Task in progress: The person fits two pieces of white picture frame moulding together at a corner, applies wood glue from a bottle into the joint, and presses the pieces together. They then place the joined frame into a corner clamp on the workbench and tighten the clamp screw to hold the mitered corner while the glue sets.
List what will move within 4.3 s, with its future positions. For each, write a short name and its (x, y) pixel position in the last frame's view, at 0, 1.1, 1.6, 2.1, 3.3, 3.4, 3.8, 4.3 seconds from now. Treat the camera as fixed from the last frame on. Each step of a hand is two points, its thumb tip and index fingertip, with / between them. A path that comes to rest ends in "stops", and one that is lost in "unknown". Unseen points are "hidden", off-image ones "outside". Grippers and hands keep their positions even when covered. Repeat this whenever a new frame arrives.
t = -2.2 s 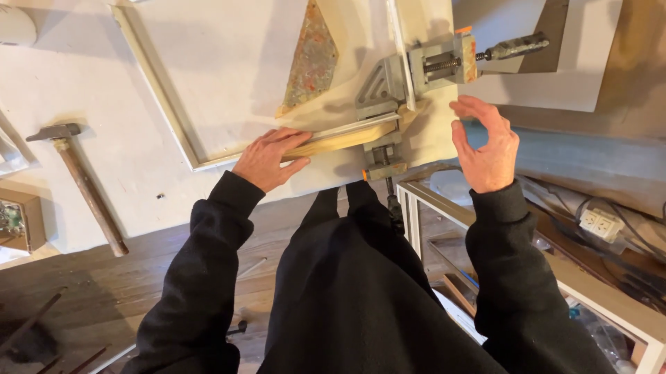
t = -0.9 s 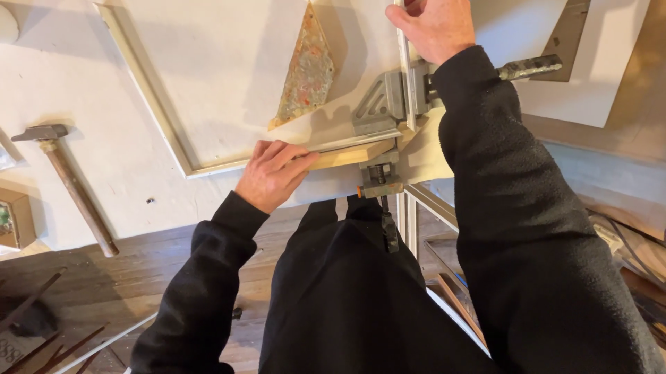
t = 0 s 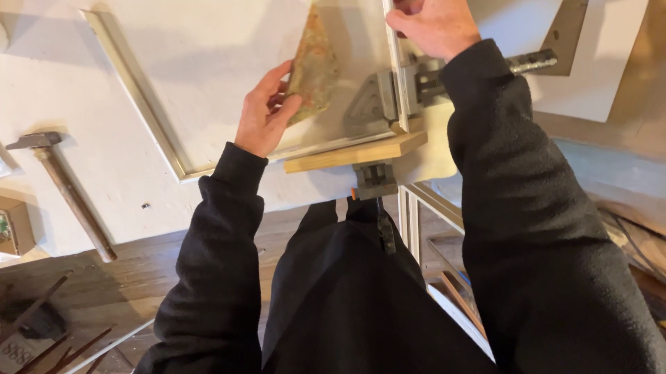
paint-stained triangular block: (312, 71) (369, 93) (360, 112) (341, 119) (377, 98) (378, 95) (386, 86) (388, 84)
bare wooden strip: (354, 154) (354, 154) (354, 154) (335, 160) (371, 150) (372, 150) (370, 140) (374, 142)
white L-shaped frame moulding: (206, 173) (206, 173) (206, 173) (198, 174) (215, 164) stops
white L-shaped frame moulding: (392, 44) (376, 25) (400, 25) stops
left hand: (299, 100)/(291, 61) (344, 121)/(348, 71) (313, 171)/(302, 121) (279, 177)/(295, 148) (340, 176)/(359, 155) (360, 171)/(380, 152) (362, 161)/(388, 145) (369, 157)/(389, 145)
right hand: (389, 17)/(394, 17) (377, 5)/(381, 18) (368, 64)/(365, 19) (358, 135)/(324, 89) (389, 240)/(410, 215) (382, 242)/(407, 216) (381, 238)/(403, 220) (380, 238)/(404, 224)

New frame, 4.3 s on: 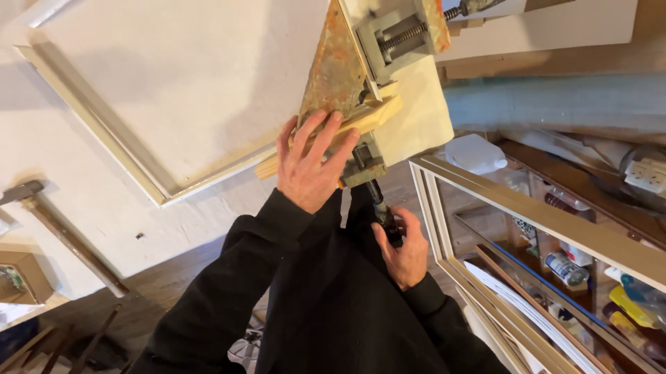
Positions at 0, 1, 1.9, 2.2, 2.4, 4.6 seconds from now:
paint-stained triangular block: (335, 71) (334, 68) (334, 68) (332, 70) (331, 67) (321, 114)
bare wooden strip: (338, 132) (333, 132) (330, 133) (330, 134) (331, 135) (307, 183)
black clamp screw handle: (388, 223) (384, 217) (384, 217) (387, 219) (386, 219) (372, 251)
left hand: (338, 149)/(353, 132) (330, 150)/(354, 133) (331, 150)/(351, 130) (334, 149)/(351, 131) (336, 148)/(350, 129) (365, 175)/(357, 151)
right hand: (376, 227)/(397, 208) (398, 215)/(378, 216) (384, 224)/(393, 207) (398, 210)/(375, 218) (399, 206)/(374, 220) outside

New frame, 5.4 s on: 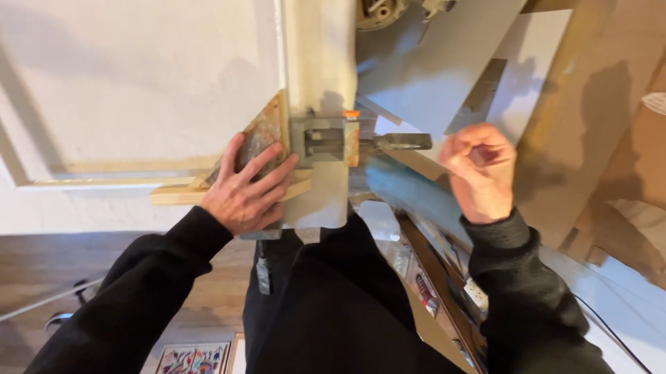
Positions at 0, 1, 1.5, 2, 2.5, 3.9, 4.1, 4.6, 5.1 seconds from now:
paint-stained triangular block: (260, 140) (263, 137) (268, 136) (267, 134) (271, 135) (265, 132) (268, 130) (254, 122) (254, 122)
bare wooden strip: (219, 194) (207, 196) (211, 194) (210, 192) (211, 190) (213, 189) (216, 185) (255, 145) (255, 145)
black clamp screw handle: (404, 141) (398, 147) (397, 150) (396, 146) (396, 151) (388, 134) (389, 131) (382, 118) (382, 118)
left hand: (280, 205)/(283, 181) (281, 214)/(282, 185) (279, 205)/(285, 180) (281, 206)/(284, 180) (279, 203)/(278, 186) (278, 198)/(277, 178) (278, 196)/(280, 174) (52, 211)/(167, 103) outside/(84, 175)
right hand: (459, 160)/(467, 144) (418, 136)/(422, 148) (413, 156)/(408, 139) (409, 152)/(404, 130) (401, 158)/(402, 135) (380, 143)/(398, 138) (382, 144)/(398, 143) (263, 267)/(239, 190) outside/(83, 223)

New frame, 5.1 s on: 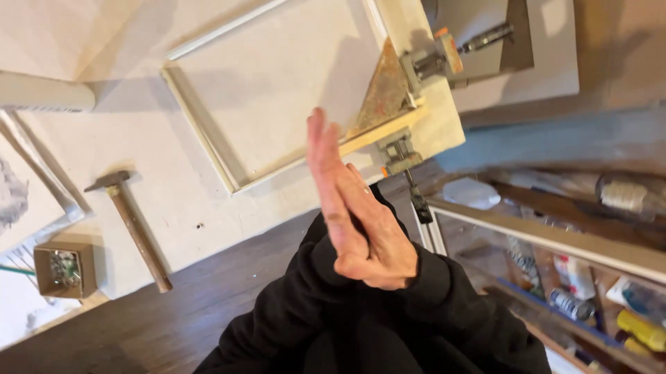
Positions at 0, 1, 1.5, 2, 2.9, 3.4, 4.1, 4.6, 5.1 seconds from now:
paint-stained triangular block: (383, 91) (383, 91) (391, 71) (387, 75) (378, 73) stops
bare wooden strip: (380, 132) (380, 132) (402, 121) (402, 121) (366, 132) (366, 136) (359, 132) (349, 132) (348, 133)
white L-shaped frame moulding: (262, 179) (262, 179) (262, 179) (262, 179) (223, 128) (215, 127) (209, 120) stops
black clamp screw handle: (420, 206) (420, 206) (412, 196) (404, 200) (401, 203) (403, 210) (417, 201) stops
left hand: (337, 184)/(325, 125) (370, 148)/(378, 125) (380, 132)/(407, 119) (379, 134)/(405, 120) (330, 143)/(326, 123) (329, 142)/(330, 130) (301, 138)/(307, 130) stops
right hand: (336, 263)/(332, 158) (424, 205)/(432, 188) (398, 205)/(391, 221) (389, 202)/(388, 217) (420, 185)/(426, 177) (401, 214)/(400, 206) (367, 144)/(416, 102) (371, 139)/(403, 102) (371, 139)/(401, 103)

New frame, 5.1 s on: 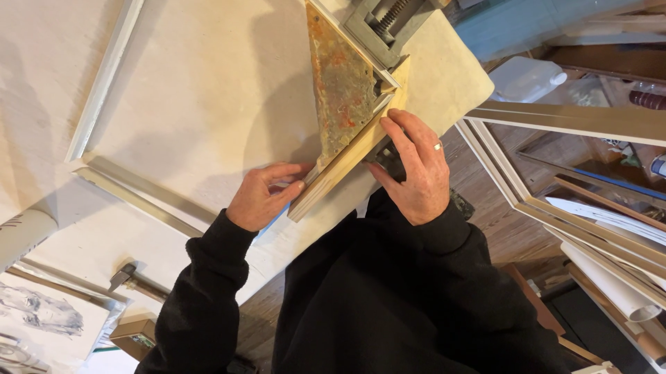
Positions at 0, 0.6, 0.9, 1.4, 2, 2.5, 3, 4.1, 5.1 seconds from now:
right hand: (371, 167)/(385, 120) (370, 167)/(385, 120) (370, 167)/(384, 121) (370, 168)/(384, 122) (373, 149)/(399, 104) (374, 146)/(396, 105) (373, 147)/(410, 111) (370, 148)/(414, 84) (448, 203)/(469, 171)

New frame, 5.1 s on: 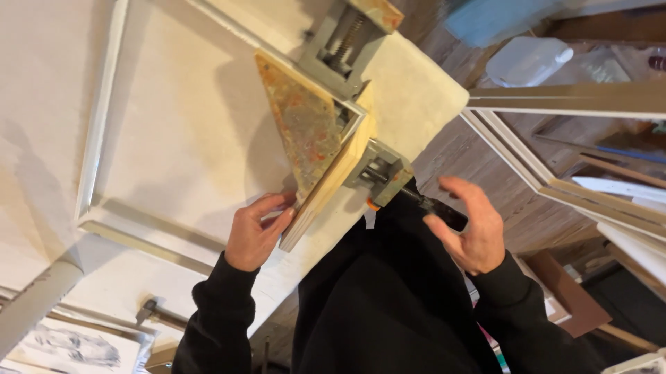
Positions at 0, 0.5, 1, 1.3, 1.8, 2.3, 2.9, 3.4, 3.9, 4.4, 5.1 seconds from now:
bare wooden strip: (331, 180) (333, 176) (325, 178) (324, 177) (332, 175) (332, 176) (333, 177) (342, 182) (341, 180) (339, 180) (346, 145)
white L-shaped frame moulding: (208, 270) (221, 262) (223, 257) (217, 259) (206, 263) (202, 265) (204, 267) (181, 265) (177, 261) (173, 262) (211, 263)
black clamp screw handle: (445, 213) (450, 213) (445, 210) (443, 212) (445, 212) (438, 214) (441, 213) (445, 215) (443, 213) (441, 214) (430, 212)
left hand: (291, 211)/(293, 196) (294, 211)/(296, 195) (288, 221)/(291, 207) (284, 221)/(287, 208) (288, 212)/(292, 192) (288, 211)/(293, 191) (289, 211)/(294, 191) (294, 204)/(304, 187) (295, 203)/(302, 191) (294, 201)/(302, 190) (343, 179)/(328, 142)
right hand: (432, 213)/(448, 180) (436, 219)/(444, 193) (437, 223)/(448, 195) (434, 226)/(440, 197) (435, 219)/(437, 194) (450, 198)/(427, 203) (431, 220)/(431, 194) (436, 218)/(435, 193) (436, 217)/(434, 195) (440, 207)/(437, 220) (422, 212)/(418, 205)

